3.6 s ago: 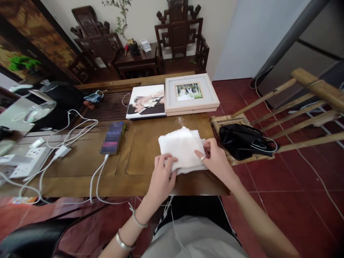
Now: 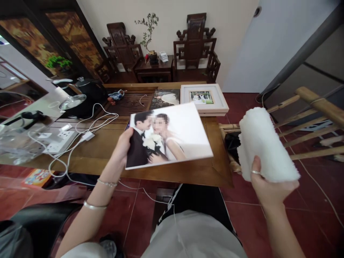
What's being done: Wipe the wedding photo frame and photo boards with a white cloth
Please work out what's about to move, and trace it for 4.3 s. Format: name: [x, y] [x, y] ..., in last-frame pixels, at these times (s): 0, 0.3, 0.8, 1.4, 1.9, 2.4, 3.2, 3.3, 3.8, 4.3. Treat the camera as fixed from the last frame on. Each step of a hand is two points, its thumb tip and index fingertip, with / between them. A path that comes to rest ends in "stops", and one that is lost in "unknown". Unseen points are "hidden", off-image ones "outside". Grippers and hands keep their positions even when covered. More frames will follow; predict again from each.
white folded cloth: [264, 145] [225, 149] [217, 148] [217, 150] [217, 146] [205, 123] [205, 131] [202, 124] [208, 146] [204, 134]
white wedding portrait photo board: [168, 136] [188, 144] [186, 139] [188, 148] stops
left hand: [134, 129]/[139, 130] [162, 132]/[162, 136] [166, 127]/[165, 131] [170, 138]/[165, 136] [172, 144]/[170, 133] [172, 144]/[171, 132] [171, 140]/[171, 131] stops
right hand: [251, 158]/[272, 150] [232, 165]/[230, 149] [216, 163]/[210, 168] [215, 167]/[207, 169] [215, 162]/[208, 164] [204, 129]/[197, 130] [205, 141]/[197, 140] [203, 132]/[195, 131] [211, 161]/[200, 162] [204, 143]/[195, 142]

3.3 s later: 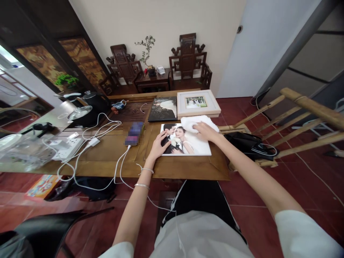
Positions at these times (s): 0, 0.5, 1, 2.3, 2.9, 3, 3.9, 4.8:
white folded cloth: [198, 125] [205, 144] [201, 134] [196, 125] [197, 153] [196, 150] [189, 146] [179, 132]
left hand: [171, 141]/[170, 133] [169, 140]/[170, 132] [169, 141]/[169, 132] [169, 140]/[169, 131] [168, 139]/[169, 132] [167, 139]/[169, 131] [167, 139]/[169, 132] [160, 136]/[162, 127]
right hand: [200, 132]/[193, 132] [208, 158]/[199, 159] [201, 142]/[193, 142] [195, 131]/[188, 130] [198, 168]/[190, 170] [196, 166]/[187, 167] [186, 159]/[178, 158] [175, 145]/[169, 143]

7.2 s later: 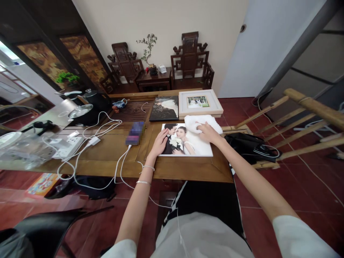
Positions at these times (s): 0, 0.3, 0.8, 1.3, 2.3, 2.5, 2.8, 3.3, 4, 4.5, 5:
white folded cloth: [202, 125] [206, 136] [208, 141] [204, 124] [201, 123] [201, 124] [206, 145] [203, 137] [206, 144] [203, 145] [196, 125]
right hand: [203, 134]/[195, 133] [207, 147]/[197, 146] [212, 155]/[201, 155] [204, 131]/[195, 129] [200, 126]/[192, 125] [200, 130]/[192, 129] [207, 159]/[196, 158] [203, 146]/[195, 145] [206, 158]/[195, 156] [204, 159]/[194, 158] [193, 132]/[187, 132]

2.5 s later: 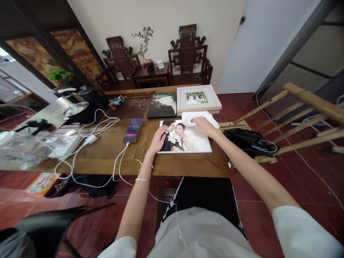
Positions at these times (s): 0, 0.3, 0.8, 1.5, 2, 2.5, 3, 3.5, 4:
white folded cloth: [199, 120] [204, 141] [201, 133] [204, 139] [201, 141] [194, 121] [194, 149] [188, 119] [191, 146]
right hand: [198, 126]/[191, 125] [206, 155]/[195, 154] [201, 142]/[193, 142] [204, 154]/[193, 152] [203, 155]/[192, 154] [191, 128]/[186, 128] [194, 165]/[184, 165] [183, 127]/[178, 127] [192, 161]/[180, 159]

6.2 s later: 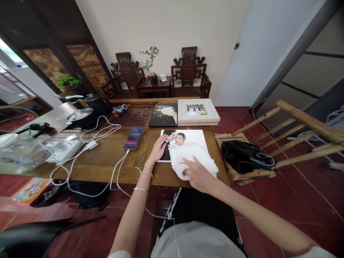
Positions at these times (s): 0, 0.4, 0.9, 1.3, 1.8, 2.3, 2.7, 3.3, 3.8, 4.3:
white folded cloth: [192, 160] [190, 138] [182, 155] [195, 139] [175, 131] [206, 140] [206, 149] [204, 140] [203, 148] [199, 134]
right hand: [193, 177]/[182, 176] [184, 150]/[176, 146] [183, 170]/[174, 172] [192, 149]/[185, 148] [173, 135]/[167, 135] [209, 149]/[200, 147] [209, 163]/[201, 163] [203, 151]/[195, 149] [204, 162]/[194, 160] [198, 143]/[191, 142]

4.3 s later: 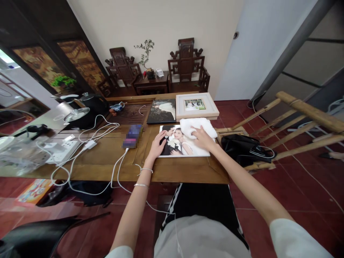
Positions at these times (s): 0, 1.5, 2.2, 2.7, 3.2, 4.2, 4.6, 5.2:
white folded cloth: [198, 129] [195, 154] [185, 126] [190, 154] [190, 133] [191, 131] [174, 127] [205, 139]
right hand: [197, 139]/[190, 137] [195, 170]/[187, 170] [181, 133]/[176, 133] [189, 171]/[181, 171] [184, 141]/[177, 138] [185, 139]/[180, 138] [170, 133]/[165, 133] [207, 152]/[200, 153]

